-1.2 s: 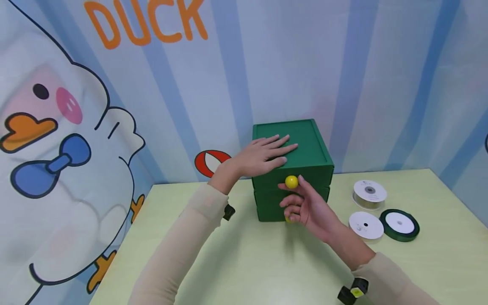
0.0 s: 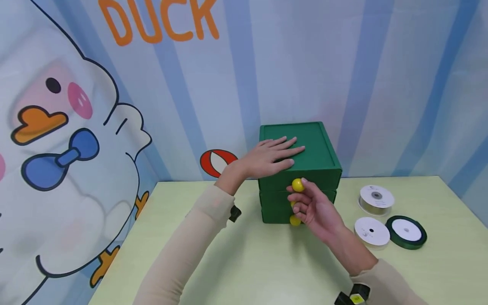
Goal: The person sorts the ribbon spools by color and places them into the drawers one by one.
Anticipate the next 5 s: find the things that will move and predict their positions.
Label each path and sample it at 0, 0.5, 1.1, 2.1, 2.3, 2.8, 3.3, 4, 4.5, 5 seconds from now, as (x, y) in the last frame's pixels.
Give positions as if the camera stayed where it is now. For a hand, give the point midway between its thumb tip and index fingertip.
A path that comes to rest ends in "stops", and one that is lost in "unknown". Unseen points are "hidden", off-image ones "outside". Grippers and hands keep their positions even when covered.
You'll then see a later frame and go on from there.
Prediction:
top green drawer with yellow knob: (299, 182) (299, 188) (299, 192) (300, 193) (301, 194) (302, 199) (304, 206) (305, 215) (307, 222) (310, 235)
right hand: (292, 181) (292, 187) (292, 190) (293, 193) (293, 194) (294, 198) (296, 207) (296, 215) (298, 224) (299, 237)

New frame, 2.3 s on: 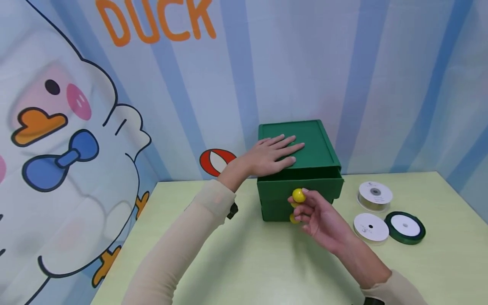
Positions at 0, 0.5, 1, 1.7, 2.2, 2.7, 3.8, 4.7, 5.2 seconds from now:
top green drawer with yellow knob: (300, 191) (301, 196) (303, 203) (304, 212) (307, 219) (310, 232) stops
right hand: (292, 191) (293, 196) (295, 203) (295, 212) (297, 221) (299, 234) (301, 239) (368, 223) (365, 203)

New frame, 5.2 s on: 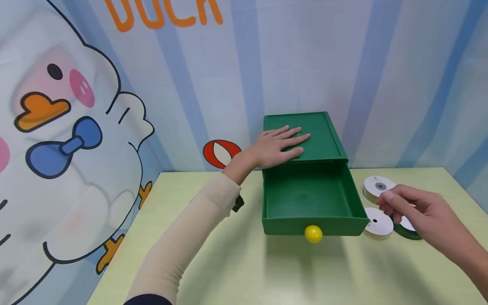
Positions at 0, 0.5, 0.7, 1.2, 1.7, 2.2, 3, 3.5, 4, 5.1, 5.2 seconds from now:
white ribbon spool: (376, 222) (376, 222) (376, 222) (376, 220) (377, 220) (375, 219) (382, 201) (396, 189) (390, 176) (329, 172) (321, 173)
right hand: (372, 198) (357, 203) (357, 211) (361, 224) (361, 223) (358, 221) (368, 206) (381, 196) (378, 186) (324, 183) (318, 185)

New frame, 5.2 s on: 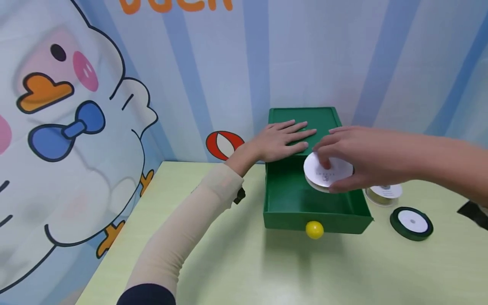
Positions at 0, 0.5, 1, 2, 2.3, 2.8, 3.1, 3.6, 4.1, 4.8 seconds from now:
white ribbon spool: (329, 171) (306, 186) (308, 196) (311, 204) (316, 202) stops
right hand: (323, 183) (306, 194) (307, 203) (301, 206) (299, 203) (290, 194) (296, 196) (314, 206) (323, 217) (316, 237)

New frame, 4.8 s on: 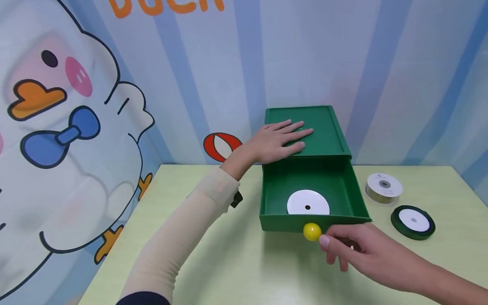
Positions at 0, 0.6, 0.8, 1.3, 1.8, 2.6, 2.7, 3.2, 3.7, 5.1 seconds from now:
top green drawer with yellow knob: (313, 224) (313, 224) (313, 224) (314, 225) (313, 220) (312, 204) (311, 201) (310, 191) (308, 182) (306, 168)
right hand: (315, 239) (306, 234) (303, 232) (303, 233) (302, 229) (300, 212) (300, 209) (299, 198) (296, 187) (295, 174)

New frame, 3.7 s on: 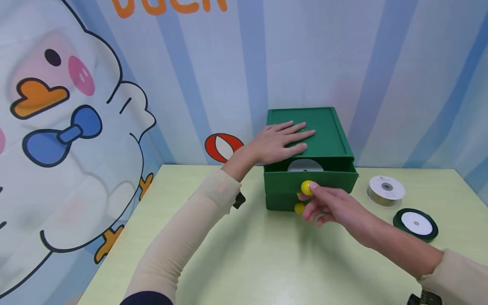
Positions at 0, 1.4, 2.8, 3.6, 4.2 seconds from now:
top green drawer with yellow knob: (310, 183) (307, 169) stops
right hand: (298, 189) (297, 176) (301, 177) (299, 195) (292, 193)

